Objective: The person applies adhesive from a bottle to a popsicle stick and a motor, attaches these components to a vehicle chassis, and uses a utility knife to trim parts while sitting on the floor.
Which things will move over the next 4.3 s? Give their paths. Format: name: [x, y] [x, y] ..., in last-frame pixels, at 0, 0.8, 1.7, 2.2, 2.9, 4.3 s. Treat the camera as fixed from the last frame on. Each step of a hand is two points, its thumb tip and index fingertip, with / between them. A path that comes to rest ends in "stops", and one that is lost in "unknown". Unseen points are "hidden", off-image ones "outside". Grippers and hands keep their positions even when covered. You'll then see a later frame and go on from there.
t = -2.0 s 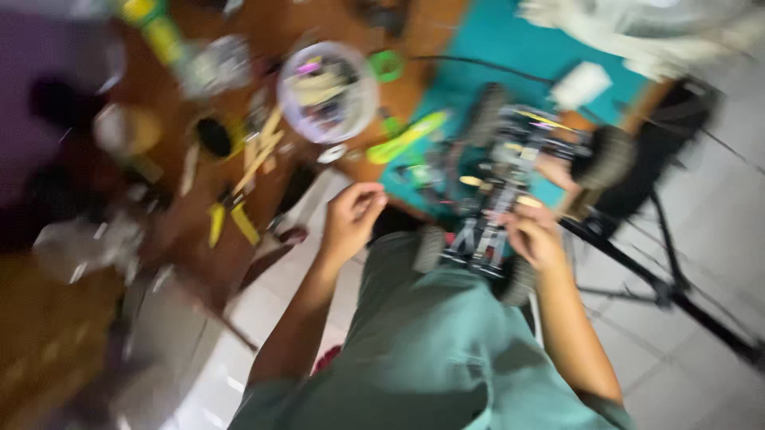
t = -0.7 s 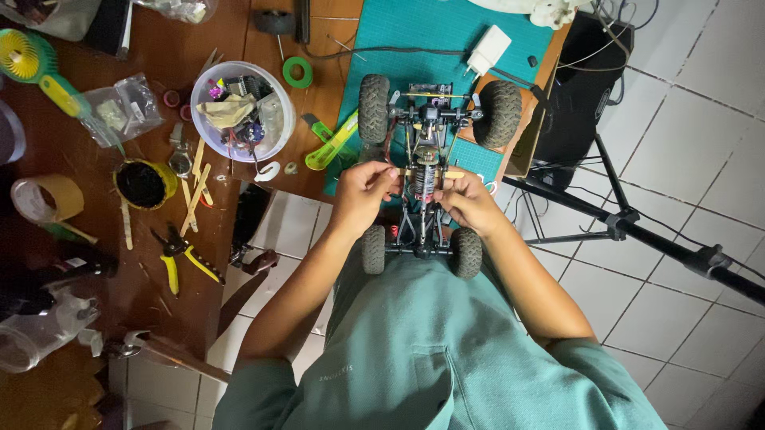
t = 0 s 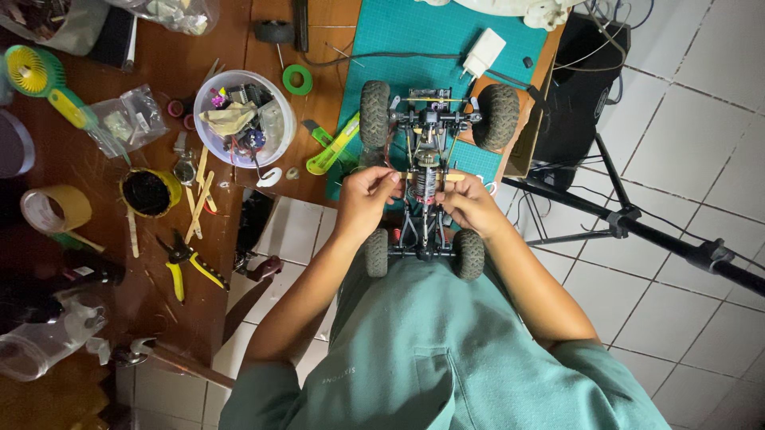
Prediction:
RC car chassis with four wheels: [427, 176] [434, 172] [448, 167] [481, 191] [458, 204] [453, 189]
small white glue bottle: [270, 178] [270, 178] [258, 205] [322, 197] [361, 226] [374, 202]
left hand: [395, 176]/[400, 176] [324, 201]/[320, 203] [267, 201]/[251, 200] [314, 200]/[296, 197] [389, 224]/[362, 213] [427, 204]/[400, 195]
right hand: [445, 198]/[431, 182] [447, 199]/[448, 192] [459, 197]/[447, 182] [489, 226]/[469, 223] [495, 229]/[474, 212] [454, 208]/[448, 182]

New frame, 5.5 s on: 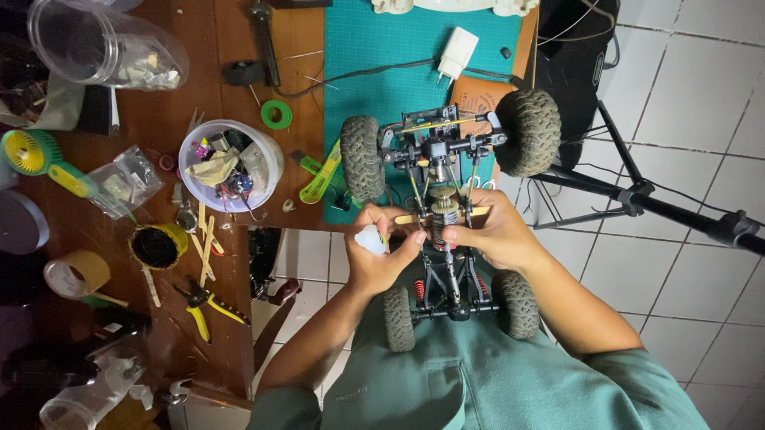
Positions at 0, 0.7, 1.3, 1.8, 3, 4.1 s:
RC car chassis with four wheels: [443, 209] [460, 210] [470, 213] [455, 215] [464, 216] [474, 220]
small white glue bottle: [371, 240] [364, 239] [362, 232] [387, 233] [394, 238] [391, 246]
left hand: [418, 233]/[388, 230] [397, 232]/[372, 231] [398, 238]/[371, 232] [434, 241]/[401, 240] [436, 236]/[406, 239] [379, 255]/[380, 245]
right hand: [444, 235]/[438, 211] [459, 242]/[447, 219] [470, 245]/[459, 209] [461, 244]/[451, 207] [467, 239]/[454, 207] [475, 238]/[465, 209]

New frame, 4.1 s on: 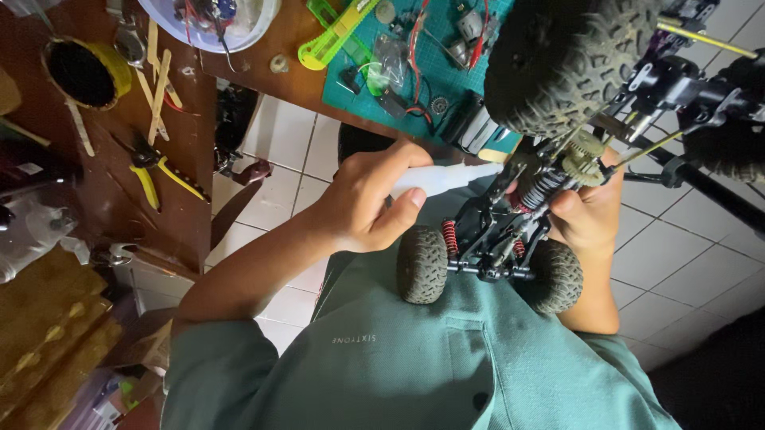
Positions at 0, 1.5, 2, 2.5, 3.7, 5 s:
small white glue bottle: [440, 179] [454, 181] [446, 173] [439, 170] [455, 176] [462, 185]
left hand: [421, 188]/[424, 173] [441, 197]/[440, 178] [429, 184]/[428, 166] [505, 205]/[454, 175] [516, 189]/[479, 182] [522, 193]/[483, 190]
right hand: [562, 202]/[542, 150] [567, 200]/[551, 145] [566, 198]/[547, 143] [571, 197]/[561, 131] [555, 191]/[552, 146] [551, 190]/[543, 156]

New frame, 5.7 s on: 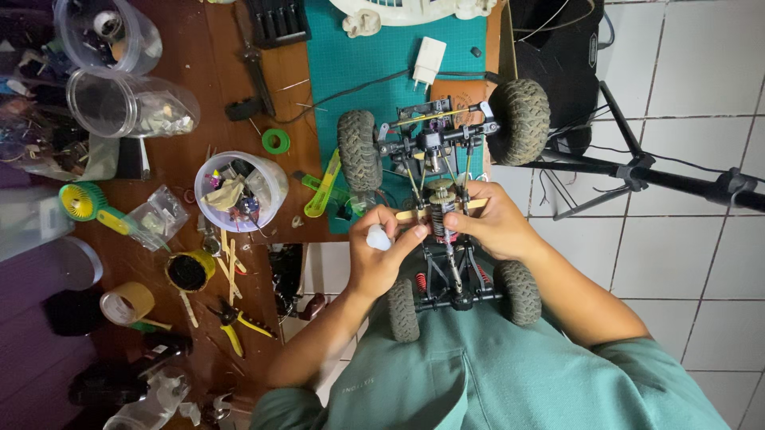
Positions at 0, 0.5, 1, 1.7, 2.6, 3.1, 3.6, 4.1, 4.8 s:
RC car chassis with four wheels: [442, 205] [441, 205] [440, 202] [440, 205] [441, 208] [427, 210] [423, 260] [425, 321] [410, 307]
small white glue bottle: [378, 238] [378, 236] [376, 233] [380, 237] [377, 239] [369, 241] [380, 290] [360, 361] [249, 386]
left hand: [422, 228]/[393, 239] [421, 227]/[391, 238] [420, 226]/[394, 233] [422, 229]/[393, 238] [418, 231]/[390, 237] [407, 233]/[377, 241] [405, 289]/[386, 288] [377, 364]/[369, 356] [257, 386]/[251, 391]
right hand: [447, 220]/[439, 202] [447, 217]/[439, 204] [446, 215]/[438, 201] [447, 220]/[444, 209] [446, 221]/[442, 211] [435, 221]/[429, 211] [441, 266]/[438, 251] [430, 326]/[428, 318] [415, 312]/[414, 304]

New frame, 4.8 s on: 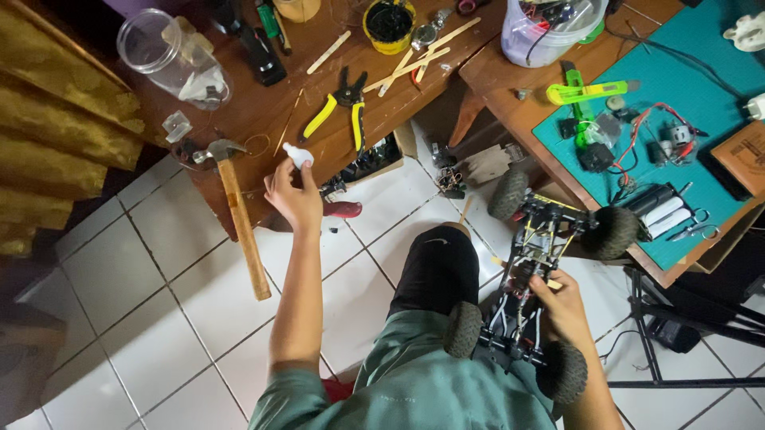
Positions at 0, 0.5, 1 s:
RC car chassis with four wheels: [527, 272] [530, 293] [509, 300]
left hand: [308, 163]/[298, 160] [328, 179]/[298, 171] [391, 323]/[385, 321]
right hand: [533, 280]/[528, 275] [534, 298]/[528, 292] [513, 300]/[509, 301]

